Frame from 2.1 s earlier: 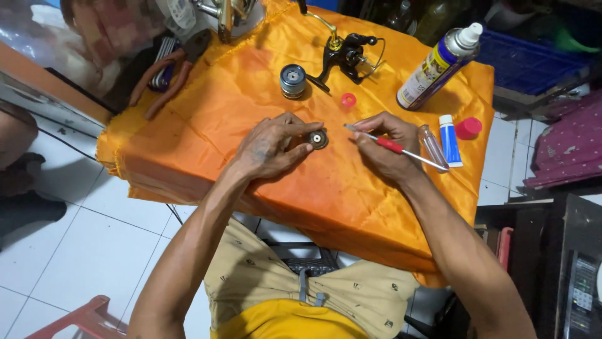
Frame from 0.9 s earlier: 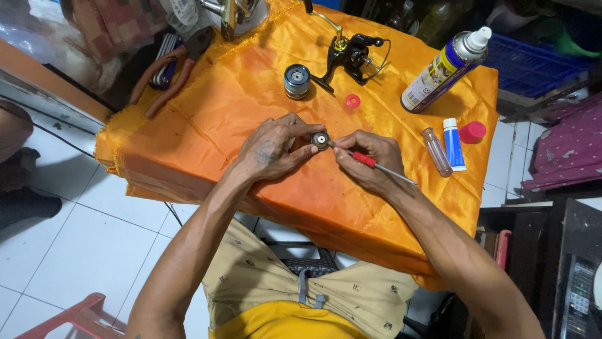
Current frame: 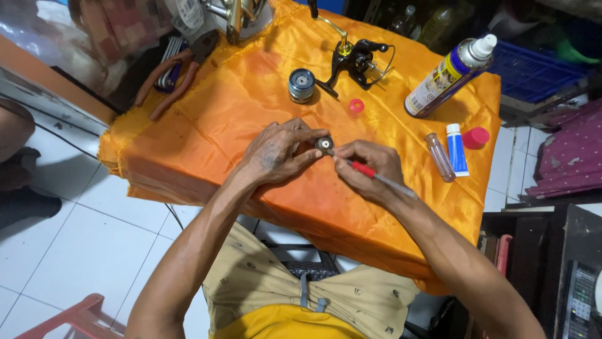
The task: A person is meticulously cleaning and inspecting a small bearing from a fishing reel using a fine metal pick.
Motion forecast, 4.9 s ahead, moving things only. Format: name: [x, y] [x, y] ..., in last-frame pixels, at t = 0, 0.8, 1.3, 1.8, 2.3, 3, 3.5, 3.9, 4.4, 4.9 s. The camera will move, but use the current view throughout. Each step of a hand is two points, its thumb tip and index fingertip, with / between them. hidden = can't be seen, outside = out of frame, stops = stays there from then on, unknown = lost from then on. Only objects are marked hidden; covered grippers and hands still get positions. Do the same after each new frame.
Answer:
metal pick with red grip: [371, 173] [367, 174] [371, 177] [363, 179] [371, 178] [365, 176] [388, 159] [381, 165] [376, 161] [375, 166]
right hand: [333, 161]/[340, 157] [333, 160]/[336, 159] [337, 161]/[339, 160] [329, 163]/[330, 162] [334, 163]/[337, 165] [331, 162]/[330, 162] [346, 152]/[347, 146] [345, 158]/[347, 154] [339, 154]/[345, 150] [338, 157]/[342, 155]

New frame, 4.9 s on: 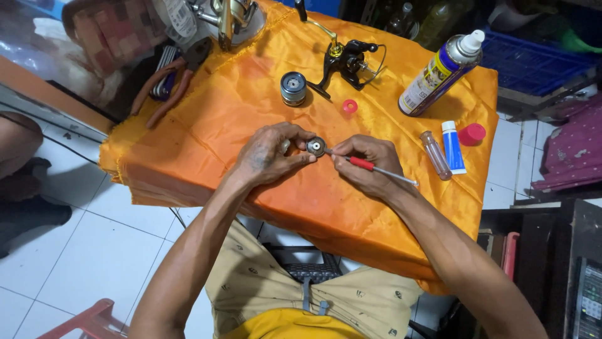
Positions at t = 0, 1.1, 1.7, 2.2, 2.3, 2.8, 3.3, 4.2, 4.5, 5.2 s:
left hand: [314, 160]/[314, 136] [313, 157]/[313, 138] [316, 158]/[317, 129] [314, 149]/[313, 125] [284, 128]/[295, 99] [328, 161]/[316, 137] [323, 159]/[327, 133] [318, 158]/[326, 138] stops

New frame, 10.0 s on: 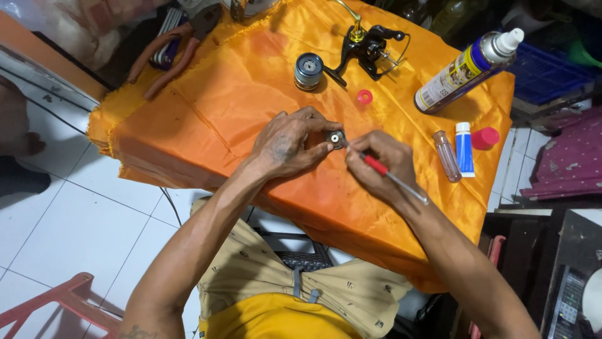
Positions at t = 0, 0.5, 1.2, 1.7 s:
left hand: [329, 148]/[341, 128] [329, 147]/[338, 127] [332, 147]/[331, 130] [333, 146]/[326, 136]

